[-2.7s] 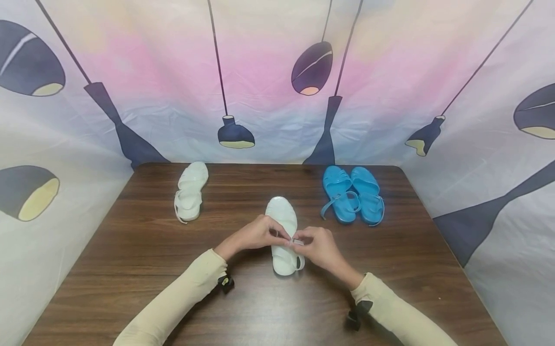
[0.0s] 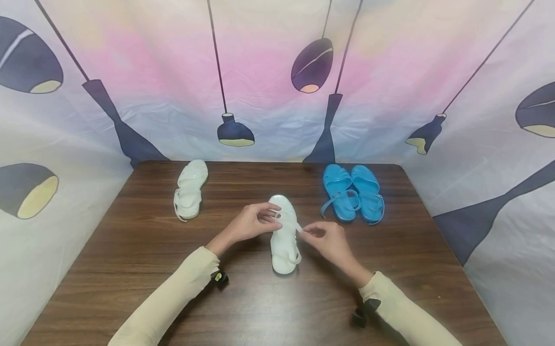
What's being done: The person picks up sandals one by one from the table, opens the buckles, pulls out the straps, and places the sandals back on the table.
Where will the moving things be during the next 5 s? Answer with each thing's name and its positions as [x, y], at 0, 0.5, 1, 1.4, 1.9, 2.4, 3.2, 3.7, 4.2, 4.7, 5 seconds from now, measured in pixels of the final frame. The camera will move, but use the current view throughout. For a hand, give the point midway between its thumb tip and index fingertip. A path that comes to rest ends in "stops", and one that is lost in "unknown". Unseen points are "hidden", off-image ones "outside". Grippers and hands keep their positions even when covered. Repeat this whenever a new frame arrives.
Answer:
white sandal: [284, 234] [283, 234] [284, 234] [283, 234] [283, 235] [281, 228] [274, 214] [258, 198] [240, 184] [226, 183] [222, 183]
left hand: [274, 219] [267, 236] [269, 241] [270, 245] [271, 247] [268, 241] [261, 225] [234, 200] [183, 184] [171, 185] [171, 188]
right hand: [295, 234] [302, 235] [289, 237] [287, 241] [286, 243] [283, 239] [279, 221] [262, 203] [244, 189] [228, 185] [223, 185]

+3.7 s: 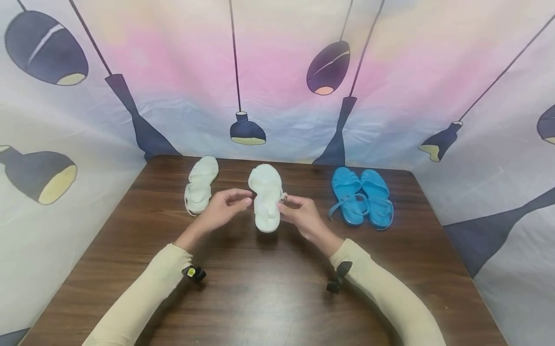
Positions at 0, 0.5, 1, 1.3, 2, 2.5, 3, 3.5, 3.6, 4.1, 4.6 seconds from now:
white sandal: [267, 197] [250, 182] [236, 180] [232, 181] [229, 184] stops
white sandal: [200, 185] [200, 185] [200, 185] [201, 184] [201, 185] [200, 185] [200, 185] [198, 184] [197, 183] [204, 173] [221, 180]
left hand: [243, 198] [195, 179] [183, 180] [183, 183] [184, 185] [184, 186] [182, 186] [177, 183] [176, 182] [182, 173] [199, 181]
right hand: [271, 202] [253, 187] [238, 182] [233, 183] [227, 186] [225, 190] [229, 185] [228, 178] [225, 177] [210, 175] [219, 180]

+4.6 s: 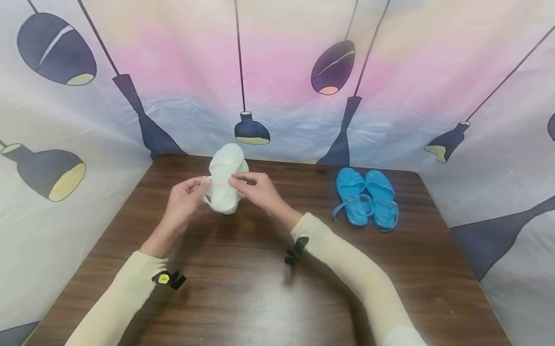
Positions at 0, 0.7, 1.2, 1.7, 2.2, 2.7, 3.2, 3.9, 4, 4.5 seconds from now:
white sandal: [225, 179] [256, 186] [277, 198] [288, 215] [291, 227] [293, 232] stops
left hand: [203, 180] [238, 193] [259, 206] [273, 221] [277, 230] [277, 236] [273, 239] [269, 250] stops
right hand: [223, 179] [256, 195] [277, 209] [289, 224] [292, 234] [292, 240] [292, 228] [272, 241] stops

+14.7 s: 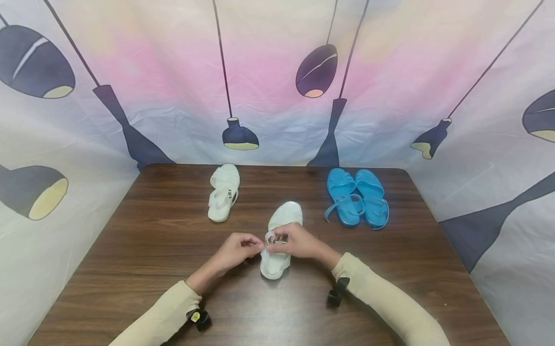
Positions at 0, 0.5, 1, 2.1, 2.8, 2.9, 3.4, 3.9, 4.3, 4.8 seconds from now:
left hand: [256, 248] [257, 246] [260, 238] [260, 233] [259, 235] [258, 233] [247, 241] [247, 253] [260, 248] [269, 250]

